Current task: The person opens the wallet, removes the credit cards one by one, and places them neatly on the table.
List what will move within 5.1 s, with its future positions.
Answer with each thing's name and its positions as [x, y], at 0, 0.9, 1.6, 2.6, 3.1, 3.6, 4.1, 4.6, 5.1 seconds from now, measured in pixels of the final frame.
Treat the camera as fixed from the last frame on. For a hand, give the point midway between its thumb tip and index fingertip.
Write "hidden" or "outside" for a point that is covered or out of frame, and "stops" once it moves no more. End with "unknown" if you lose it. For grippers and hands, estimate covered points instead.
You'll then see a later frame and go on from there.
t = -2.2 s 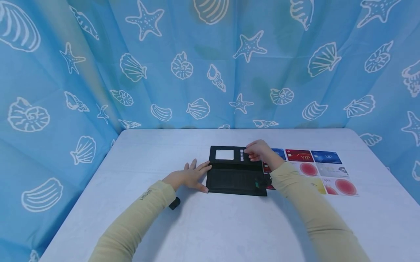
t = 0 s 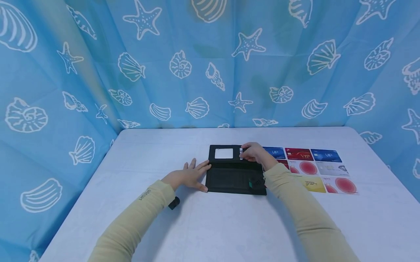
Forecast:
silver VIP card with diamond picture: [241, 154] [244, 154] [250, 154] [262, 157] [269, 165] [279, 178] [285, 191] [285, 200] [285, 200]
right hand: [243, 151] [247, 151] [257, 150] [274, 152] [280, 159] [292, 173] [298, 185] [298, 193] [296, 196]

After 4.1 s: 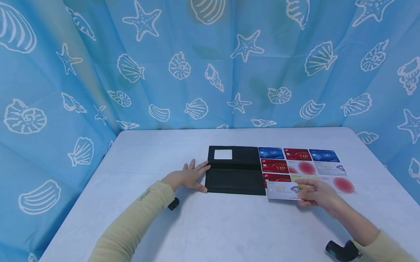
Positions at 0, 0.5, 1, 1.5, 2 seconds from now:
silver VIP card with diamond picture: [284, 191] [284, 200] stops
right hand: [297, 185] [297, 193] [295, 196] stops

